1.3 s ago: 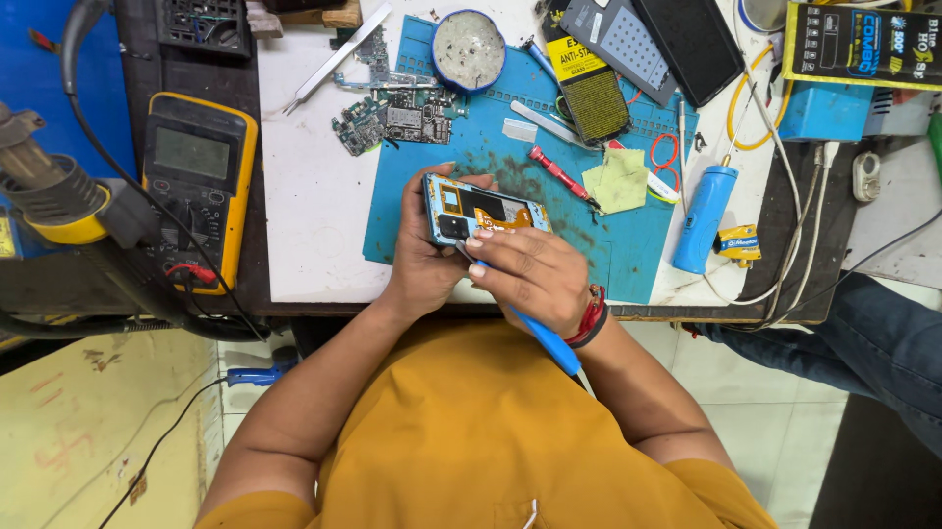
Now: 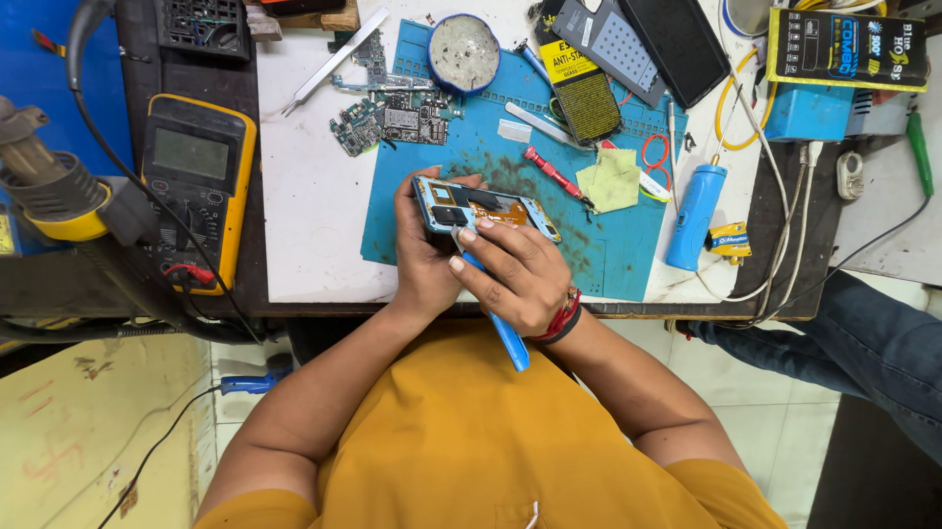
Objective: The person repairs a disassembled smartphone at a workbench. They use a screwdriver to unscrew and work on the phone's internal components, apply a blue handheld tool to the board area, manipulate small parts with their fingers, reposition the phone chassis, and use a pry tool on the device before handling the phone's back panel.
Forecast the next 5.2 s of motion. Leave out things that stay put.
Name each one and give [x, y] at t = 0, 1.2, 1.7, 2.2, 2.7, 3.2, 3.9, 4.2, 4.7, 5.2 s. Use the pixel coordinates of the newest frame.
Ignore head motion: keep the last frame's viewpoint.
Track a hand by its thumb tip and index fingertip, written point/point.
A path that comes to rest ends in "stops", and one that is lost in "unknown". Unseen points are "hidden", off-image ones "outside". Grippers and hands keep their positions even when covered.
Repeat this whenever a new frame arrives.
light blue disassembled smartphone: [486, 215] [484, 219] [489, 224] [490, 225] [489, 226] [490, 224] [499, 233] [492, 236] [521, 257] [515, 331]
blue-handled blade pry tool: [495, 312] [548, 278] [527, 271] [535, 259] [538, 263] [548, 274] [508, 311] [584, 226] [603, 167] [603, 167]
left hand: [482, 230]/[437, 172] [501, 260]/[450, 178] [506, 266]/[456, 183] [510, 269]/[460, 184] [511, 270]/[460, 185] [508, 265]/[458, 184] [508, 265]/[459, 195] [515, 274]/[455, 180] [517, 303]/[523, 197] [518, 330]/[542, 272]
right hand: [471, 271]/[454, 257] [495, 245]/[501, 220] [491, 238]/[490, 227] [491, 231]/[496, 218] [493, 238]/[500, 224] [499, 246]/[505, 232] [478, 280]/[484, 278] [552, 198]/[570, 178] [554, 265]/[541, 228] [502, 256]/[533, 249]

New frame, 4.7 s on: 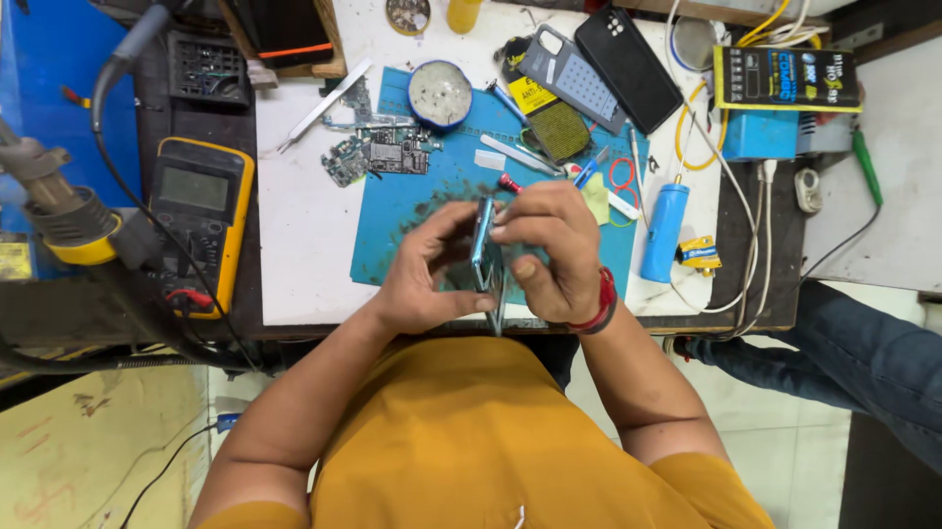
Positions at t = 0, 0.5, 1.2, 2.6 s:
light blue disassembled smartphone: [490, 264] [491, 338] [485, 335] [495, 333]
left hand: [491, 309]/[493, 212] [495, 338]/[518, 284] [494, 322]/[515, 281] [514, 335]/[537, 291]
right hand: [514, 266]/[504, 235] [472, 264]/[503, 258] [510, 316]/[502, 291] [529, 299]/[520, 267]

